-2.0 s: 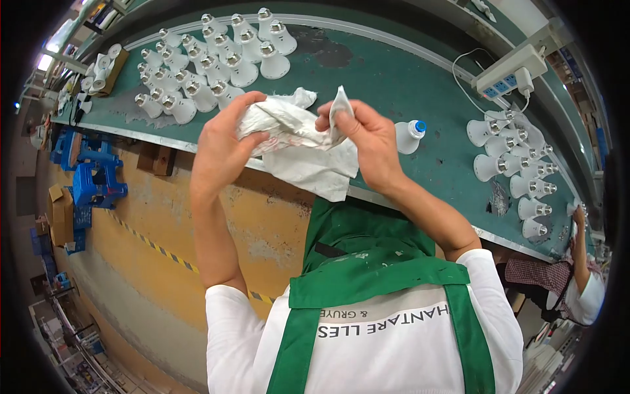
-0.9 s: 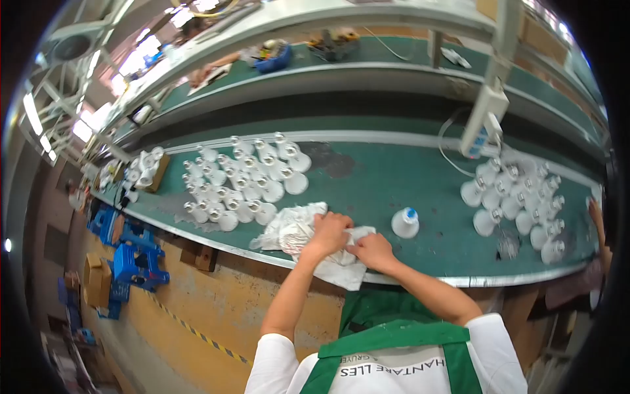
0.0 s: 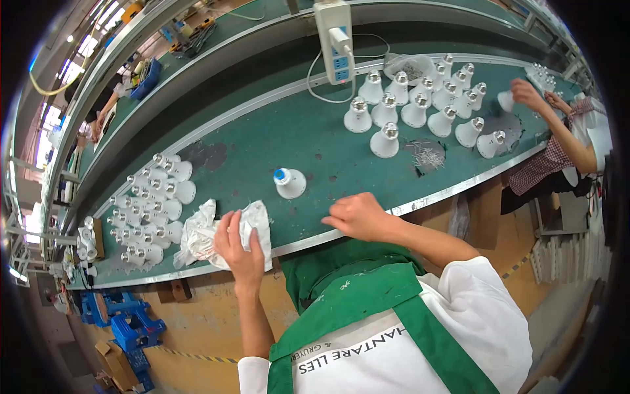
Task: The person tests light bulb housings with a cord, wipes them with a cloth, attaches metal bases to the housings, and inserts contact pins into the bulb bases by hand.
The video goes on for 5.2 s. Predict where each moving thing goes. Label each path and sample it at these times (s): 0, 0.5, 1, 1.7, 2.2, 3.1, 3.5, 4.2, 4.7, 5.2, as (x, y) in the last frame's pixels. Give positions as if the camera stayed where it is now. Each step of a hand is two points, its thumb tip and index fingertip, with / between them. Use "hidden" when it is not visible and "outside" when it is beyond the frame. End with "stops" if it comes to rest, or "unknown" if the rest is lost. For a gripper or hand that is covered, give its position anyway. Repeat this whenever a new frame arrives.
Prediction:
left hand: (252, 232)/(239, 213) (309, 213)/(297, 202) (320, 214)/(318, 222) (323, 210)/(323, 216) (322, 215)/(321, 218) outside unknown
right hand: (326, 222)/(341, 220) (434, 165)/(440, 167) (410, 138)/(412, 135) (419, 137)/(421, 135) (420, 142)/(416, 137) outside unknown

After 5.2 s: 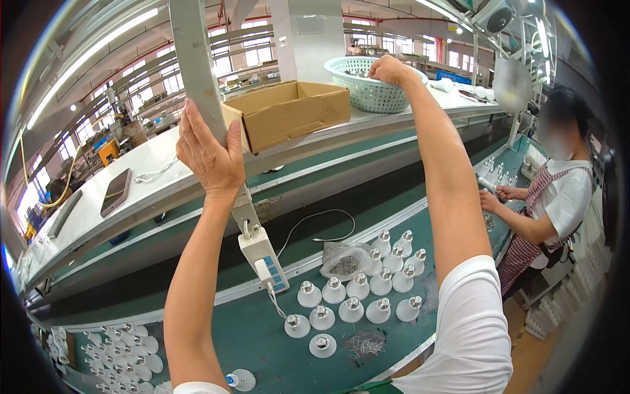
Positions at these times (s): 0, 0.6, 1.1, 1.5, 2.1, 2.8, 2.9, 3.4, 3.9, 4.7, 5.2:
white bulb housing with blue tip: (242, 380) (242, 380) (242, 380) (242, 380) (243, 379) (262, 384) (264, 384) (252, 389) (265, 368) stops
metal screw base: hidden (400, 50) (330, 369) outside (229, 385) (246, 387) (249, 386) (248, 389) (255, 365) stops
left hand: (238, 122)/(189, 101) (237, 121)/(189, 102) (239, 122)/(191, 100) (210, 355)/(189, 335) (251, 383)/(233, 371) (269, 384)/(251, 373) (269, 386)/(253, 376) (263, 384)/(248, 372) (268, 369)/(252, 357) outside outside
right hand: (376, 77)/(370, 76) (397, 56)/(391, 45) (338, 372)/(319, 362) outside/(281, 391) (239, 386)/(230, 378) (259, 386)/(249, 382) (262, 388)/(252, 384) outside/(248, 383) outside (348, 339)/(347, 336) (351, 339)/(353, 335)

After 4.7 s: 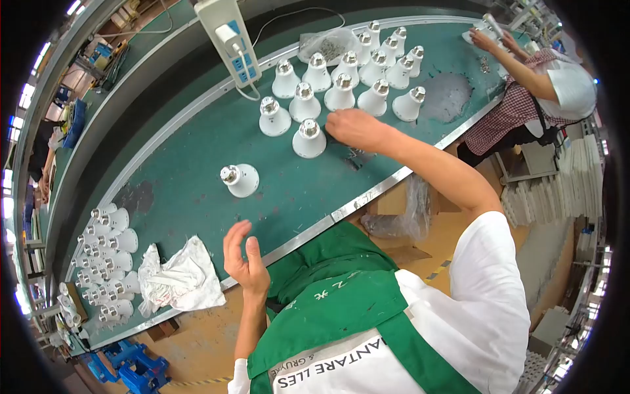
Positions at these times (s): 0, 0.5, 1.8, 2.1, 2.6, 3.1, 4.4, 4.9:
left hand: (250, 236)/(247, 227) (278, 235)/(281, 233) (296, 196)/(299, 204) (292, 202)/(295, 208) (289, 213)/(290, 220) (309, 228)/(308, 225) (317, 222)/(318, 222) (306, 230)/(308, 228)
right hand: (340, 132)/(339, 129) (346, 129)/(347, 125) (309, 212)/(307, 203) (302, 211)/(303, 204) (302, 222)/(306, 218) (315, 248)/(316, 241) (315, 231)/(321, 223) (304, 239)/(307, 235)

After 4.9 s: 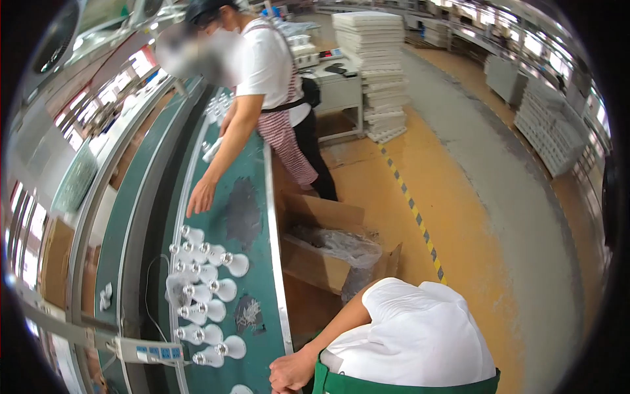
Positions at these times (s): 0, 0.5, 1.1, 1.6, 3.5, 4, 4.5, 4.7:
left hand: (280, 384)/(285, 380) (281, 389)/(287, 387) outside/(294, 393) outside unknown
right hand: (286, 387)/(285, 385) (291, 388)/(288, 387) (289, 380)/(287, 379) outside/(249, 390) unknown

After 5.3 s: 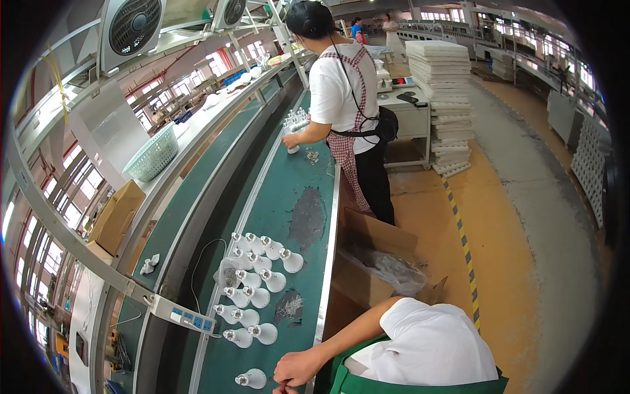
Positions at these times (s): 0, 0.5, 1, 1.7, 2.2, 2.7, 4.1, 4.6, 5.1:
white bulb housing with blue tip: (254, 378) (254, 378) (254, 378) (254, 378) (254, 378) (254, 378) (254, 378) (253, 376) (276, 370)
metal screw base: (241, 380) (241, 380) (241, 380) (241, 380) (241, 380) (241, 380) (241, 380) (242, 378) (264, 370)
small metal contact pin: hidden hidden hidden hidden hidden hidden (272, 384) (246, 374) (256, 368)
left hand: (287, 387)/(285, 385) (277, 388)/(287, 386) (279, 390)/(288, 386) (284, 391)/outside (287, 393)/outside (291, 393)/outside (272, 391)/(266, 391) (252, 377)/(235, 376) (275, 373)/(256, 369)
right hand: (291, 384)/(290, 382) (288, 385)/(286, 383) (289, 386)/(287, 385) (296, 393)/(290, 389) (296, 391)/(296, 388) (296, 392)/(297, 389) (272, 382)/(272, 380) (246, 373)/(247, 371) (257, 366)/(257, 364)

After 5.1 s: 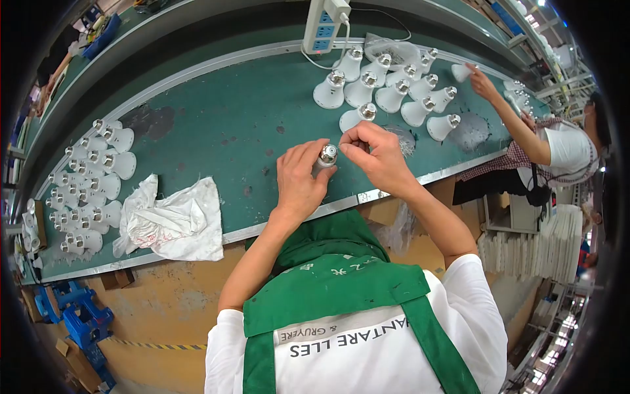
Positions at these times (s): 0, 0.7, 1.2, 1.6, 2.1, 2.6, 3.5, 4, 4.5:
white bulb housing with blue tip: (324, 164) (337, 169) (342, 171) (336, 166) (335, 169) stops
metal screw base: (328, 154) (343, 162) (349, 165) (341, 158) (339, 161) (338, 163) (338, 165) (345, 163) (347, 164)
small metal contact pin: (340, 146) (353, 159) (357, 161) (342, 156) (340, 159) (340, 160) (338, 162) (346, 160) hidden
left hand: (330, 169)/(325, 143) (338, 174)/(340, 150) (342, 175)/(346, 152) (343, 174)/(338, 149) (340, 175)/(337, 151) (339, 176)/(336, 153) (340, 175)/(336, 154) (346, 173)/(340, 155) (347, 174)/(344, 155)
right hand: (345, 147)/(346, 144) (361, 160)/(363, 158) (365, 161)/(367, 160) (355, 163)/(355, 152) (349, 168)/(349, 155) (350, 172)/(348, 159) (347, 169)/(347, 158) (355, 168)/(356, 158) (362, 174)/(359, 163)

